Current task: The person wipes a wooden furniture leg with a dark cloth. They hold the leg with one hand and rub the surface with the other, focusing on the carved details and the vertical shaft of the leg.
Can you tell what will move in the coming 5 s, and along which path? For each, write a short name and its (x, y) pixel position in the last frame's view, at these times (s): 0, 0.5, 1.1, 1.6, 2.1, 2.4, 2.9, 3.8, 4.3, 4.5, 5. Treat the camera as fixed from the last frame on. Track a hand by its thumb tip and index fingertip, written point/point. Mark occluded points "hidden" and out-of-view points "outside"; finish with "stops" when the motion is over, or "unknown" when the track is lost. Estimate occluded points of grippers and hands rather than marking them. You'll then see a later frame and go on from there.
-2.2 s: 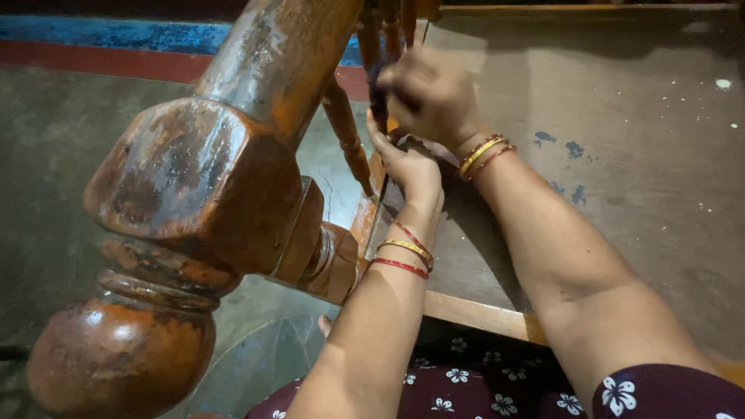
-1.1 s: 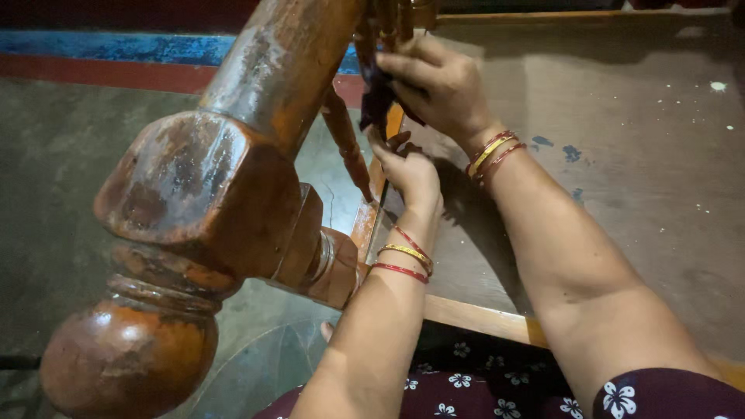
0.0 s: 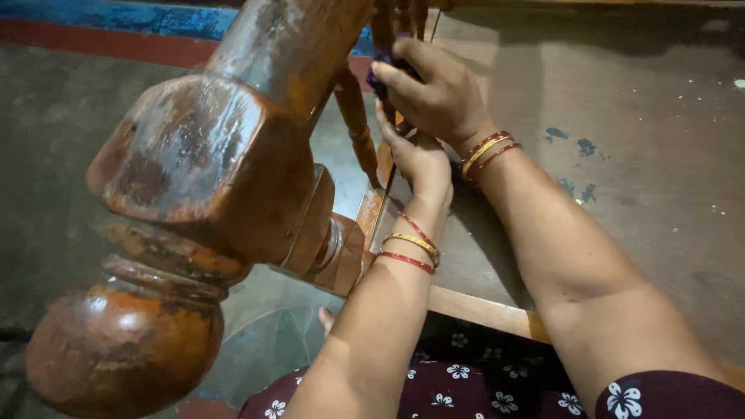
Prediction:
dark purple cloth: (387, 72) (382, 65) (388, 86) (392, 82) (377, 85) (380, 77) (386, 89) hidden hidden (376, 93) (384, 65)
left hand: (417, 122)/(377, 105) (411, 119)/(378, 107) (422, 126)/(381, 110) (430, 132)/(382, 105) (412, 114)/(377, 101) (390, 105)/(392, 103) (420, 120)/(373, 103) (418, 129)/(362, 105) (418, 129)/(364, 106) (421, 129)/(368, 106) (398, 105)/(377, 95)
right hand: (393, 80)/(375, 66) (399, 63)/(381, 45) (397, 82)/(383, 72) (408, 80)/(390, 72) (392, 77)/(381, 63) (382, 71)/(382, 59) (383, 89)/(381, 79) unknown

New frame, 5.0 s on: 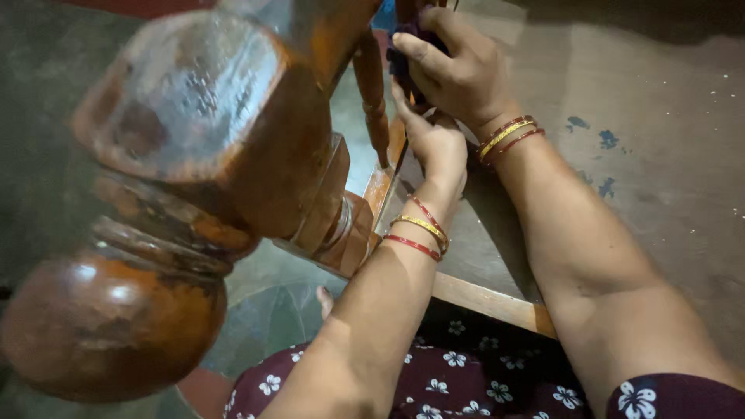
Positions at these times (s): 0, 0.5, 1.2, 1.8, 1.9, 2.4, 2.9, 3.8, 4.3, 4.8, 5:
dark purple cloth: (407, 56) (411, 39) (401, 51) (367, 129) (367, 117) (384, 96) (421, 4) (433, 67) (438, 54) (443, 42) (446, 35)
left hand: (416, 99)/(394, 88) (441, 124)/(395, 95) (441, 120)/(422, 106) (444, 137)/(436, 115) (445, 138)/(439, 114) (432, 128)/(407, 104) (447, 144)/(394, 110) (448, 131)/(398, 101) stops
right hand: (417, 53)/(399, 38) (434, 18)/outside (404, 63)/(403, 49) (394, 165)/(374, 159) (380, 144)/(367, 143) (404, 122)/(402, 113) outside (419, 66)/(436, 46) unknown

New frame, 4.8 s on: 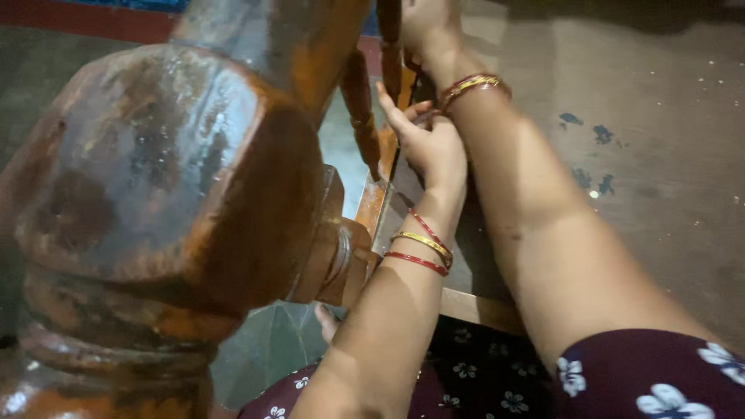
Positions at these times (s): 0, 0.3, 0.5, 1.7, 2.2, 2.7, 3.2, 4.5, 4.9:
dark purple cloth: (421, 21) (424, 13) (413, 45) (405, 81) (429, 91) (451, 101) (409, 104) (353, 208) (355, 223)
left hand: (434, 118)/(373, 89) (432, 118)/(371, 89) (428, 115)/(366, 89) (430, 107)/(370, 84) (425, 110)/(373, 84) (436, 115)/(376, 88) (464, 210)/(449, 184) (473, 220)/(475, 182) (477, 213)/(478, 178)
right hand: outside (427, 17)/outside (415, 47)/(408, 24) (424, 96)/(405, 67) (405, 79)/(406, 68) (463, 90)/(454, 69) (407, 124)/(400, 105) (366, 217)/(362, 200) (364, 227)/(358, 209)

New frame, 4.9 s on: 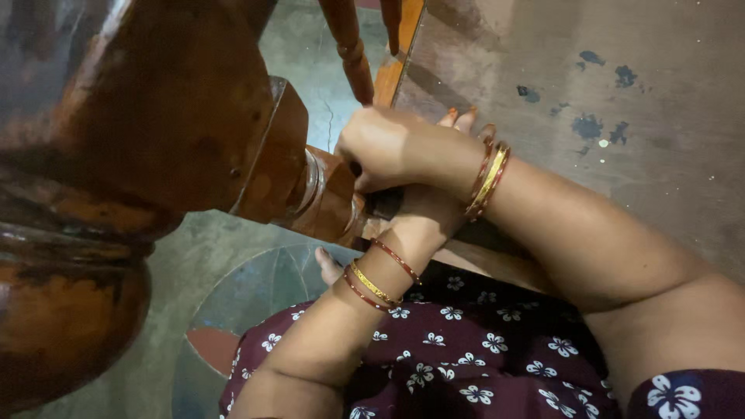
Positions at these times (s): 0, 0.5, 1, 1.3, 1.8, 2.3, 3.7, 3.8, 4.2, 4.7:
dark purple cloth: (355, 170) (391, 130) outside (354, 62) (398, 104) (387, 57) (398, 64) outside outside outside
left hand: (485, 160)/(487, 122) (477, 178)/(472, 160) (496, 175)/(484, 166) (495, 181)/(486, 177) (491, 172)/(482, 156) (503, 164)/(493, 139) (485, 178)/(478, 153) (488, 185)/(489, 152) (26, 391)/outside (88, 340)/outside
right hand: (364, 174)/(359, 155) (399, 128)/(401, 105) (359, 55)/(347, 18) (357, 78)/(342, 69) (400, 87)/(382, 65) (381, 61)/(384, 27) (406, 75)/(395, 40) (421, 15)/outside unknown

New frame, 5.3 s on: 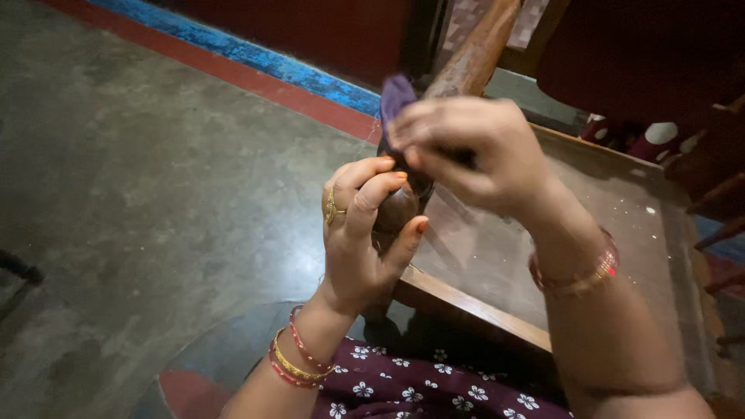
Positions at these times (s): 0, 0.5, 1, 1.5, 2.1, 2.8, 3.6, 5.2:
dark purple cloth: (402, 114) (407, 109) (418, 122) (433, 173) (428, 164) (423, 156) (428, 85) hidden
left hand: (428, 218)/(400, 177) (431, 218)/(398, 176) (426, 217)/(387, 174) (390, 228)/(365, 188) (361, 270)/(337, 224) (371, 246)/(344, 200) (415, 201)/(406, 190) (428, 223)/(410, 202)
right hand: (419, 157)/(412, 139) (414, 136)/(406, 123) (397, 125)/(384, 102) (389, 224)/(435, 158) (406, 217)/(353, 184) (389, 199)/(407, 191) (466, 90)/(443, 81) unknown

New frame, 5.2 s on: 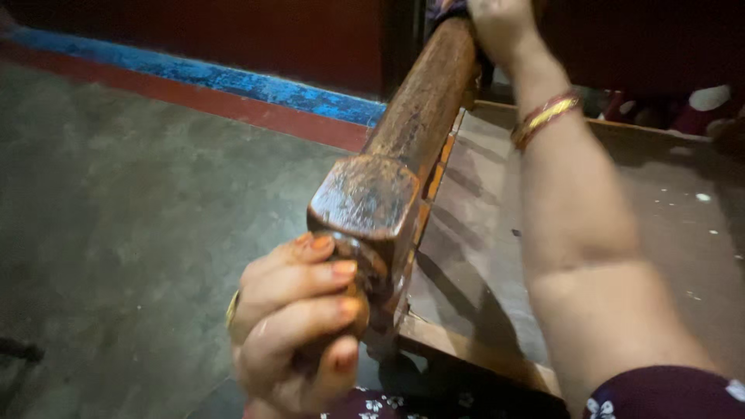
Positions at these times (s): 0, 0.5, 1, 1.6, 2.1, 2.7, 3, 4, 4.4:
dark purple cloth: hidden (371, 138) (374, 200) (407, 211) (432, 182) (395, 152) (236, 279) (429, 196) (434, 184)
left hand: (356, 342)/(338, 302) (327, 340)/(319, 322) (336, 322)/(324, 295) (376, 315)/(281, 296) (384, 316)/(288, 298) (388, 317)/(293, 286) (361, 303)/(285, 251) (365, 286)/(326, 255) (361, 287)/(361, 263)

